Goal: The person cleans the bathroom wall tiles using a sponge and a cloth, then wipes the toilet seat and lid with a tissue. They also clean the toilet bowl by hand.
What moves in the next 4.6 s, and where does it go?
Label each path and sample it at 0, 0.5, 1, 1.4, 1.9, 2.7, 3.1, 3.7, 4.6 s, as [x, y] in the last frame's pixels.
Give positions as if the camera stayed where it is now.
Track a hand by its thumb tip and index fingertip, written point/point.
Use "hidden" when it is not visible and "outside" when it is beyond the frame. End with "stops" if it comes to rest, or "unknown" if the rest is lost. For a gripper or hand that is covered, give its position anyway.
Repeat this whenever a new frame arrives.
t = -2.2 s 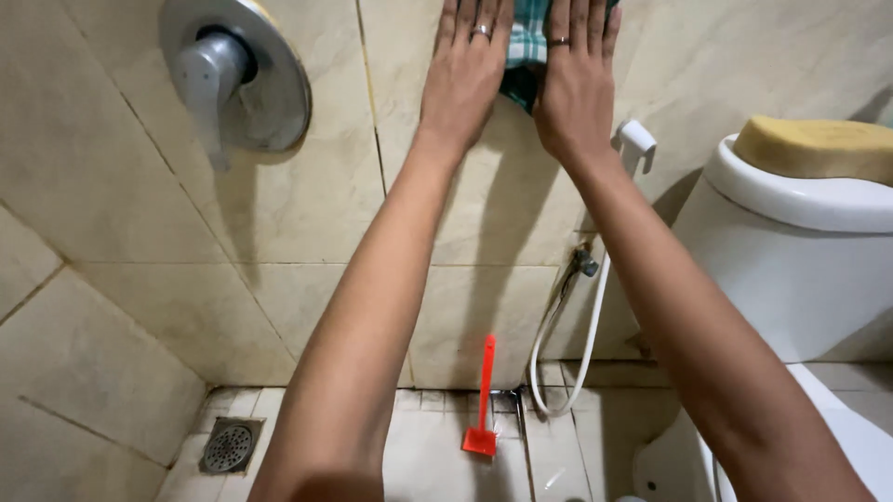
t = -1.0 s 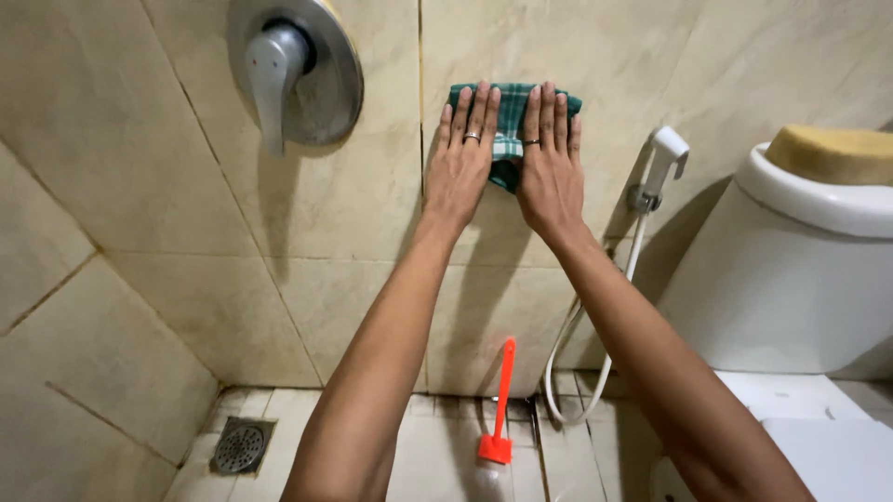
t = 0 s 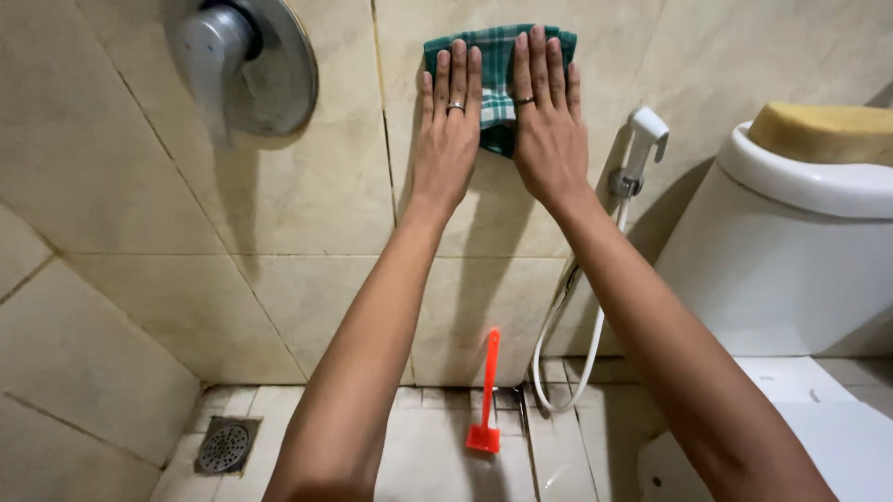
green plaid cloth: [498, 84] [517, 181] [523, 188] [546, 138] [555, 136] [537, 241] [538, 243] [540, 190] [514, 97]
left hand: [455, 113]/[471, 51] [481, 207]/[495, 158] [490, 214]/[503, 164] [507, 171]/[529, 102] [511, 162]/[538, 110] [497, 265]/[523, 224] [505, 264]/[525, 227] [501, 212]/[526, 166] [468, 118]/[498, 61]
right hand: [524, 103]/[524, 38] [547, 201]/[541, 151] [556, 212]/[545, 160] [577, 153]/[573, 98] [583, 161]/[583, 106] [536, 266]/[558, 224] [561, 264]/[561, 222] [563, 212]/[566, 164] [550, 122]/[545, 58]

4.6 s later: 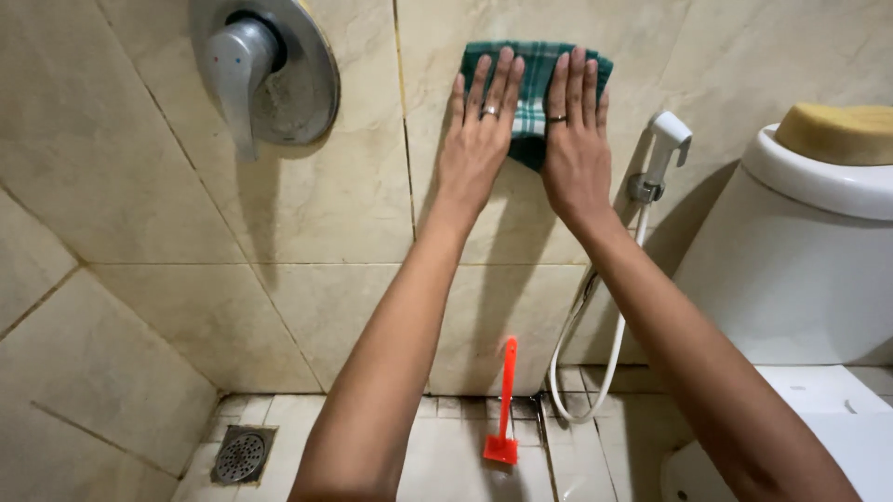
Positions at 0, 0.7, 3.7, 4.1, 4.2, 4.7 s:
green plaid cloth: [533, 98] [470, 189] outside outside outside [393, 93]
left hand: [484, 118]/[518, 60] [437, 219]/[451, 171] outside unknown
right hand: [569, 123]/[567, 57] [494, 214]/[489, 167] unknown

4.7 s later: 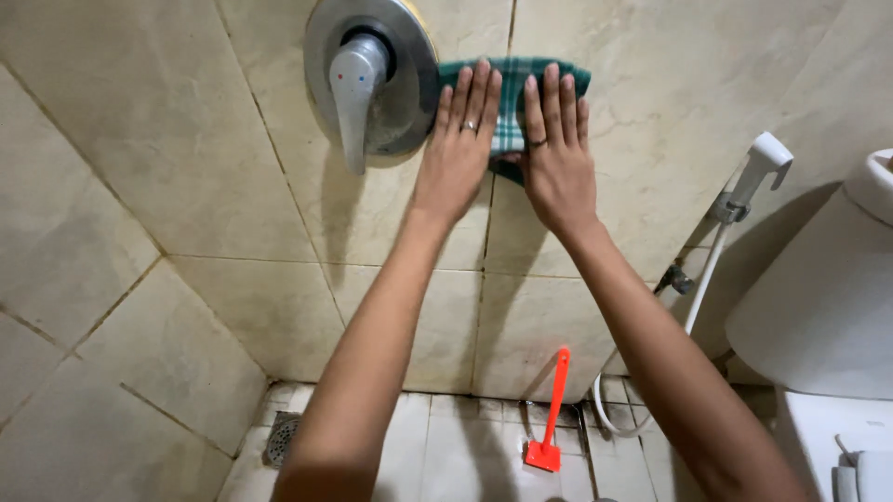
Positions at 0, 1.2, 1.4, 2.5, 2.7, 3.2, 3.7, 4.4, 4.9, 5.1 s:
green plaid cloth: [511, 109] outside outside [535, 30] outside outside [524, 69] [524, 99] outside outside
left hand: [480, 130]/[494, 71] outside outside [495, 40]/outside outside outside unknown
right hand: [504, 147]/[532, 81] outside outside [547, 52]/outside outside outside [545, 83]/[540, 33] [546, 118]/[550, 57] outside outside

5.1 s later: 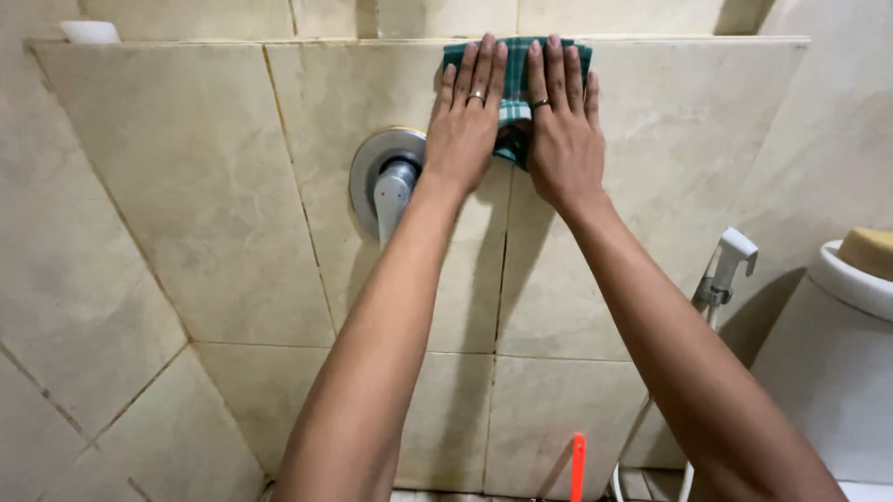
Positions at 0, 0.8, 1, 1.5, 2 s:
green plaid cloth: [515, 92] [511, 182] [513, 194] [515, 195] [522, 121]
left hand: [486, 108]/[497, 44] [479, 194]/[495, 150] [480, 204]/[495, 166] [480, 204]/[497, 158] [494, 131]/[507, 77]
right hand: [523, 114]/[539, 48] [527, 197]/[535, 152] [528, 207]/[535, 166] [534, 208]/[533, 158] [531, 144]/[544, 81]

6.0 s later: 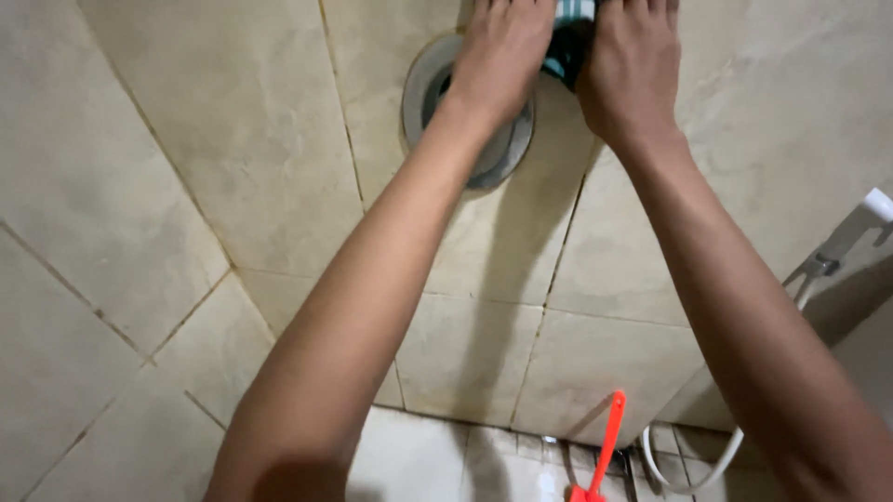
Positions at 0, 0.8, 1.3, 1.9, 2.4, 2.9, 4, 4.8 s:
green plaid cloth: [571, 20] [458, 38] [384, 58] [372, 159] [374, 183] [360, 151] [342, 122] [345, 161]
left hand: [525, 34]/outside [419, 55]/[443, 1] [344, 78]/[367, 36] [345, 179]/[350, 129] [357, 202]/[353, 154] [335, 182]/[338, 116] [316, 144]/[317, 81] [326, 182]/[321, 129]
right hand: [591, 44]/outside [470, 47]/outside [388, 77]/[395, 31] [401, 182]/[385, 129] [397, 204]/[388, 152] [383, 176]/[369, 119] [363, 136]/[345, 85] [370, 178]/[353, 130]

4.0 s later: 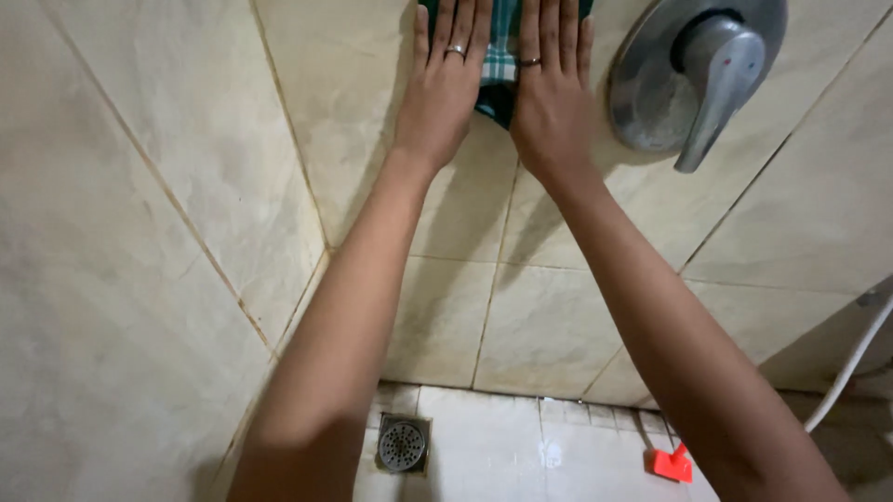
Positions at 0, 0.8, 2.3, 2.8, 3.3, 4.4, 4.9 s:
green plaid cloth: [502, 47] [492, 95] [454, 29] [464, 65] [460, 133] [450, 25] outside
left hand: [450, 74]/outside [451, 120]/[474, 55] [414, 42]/outside [421, 81]/[444, 11] [421, 156]/[442, 99] [391, 55]/outside outside
right hand: [519, 66]/outside [517, 116]/[522, 57] [483, 38]/outside [490, 77]/[493, 7] [480, 155]/[486, 101] [494, 57]/outside unknown

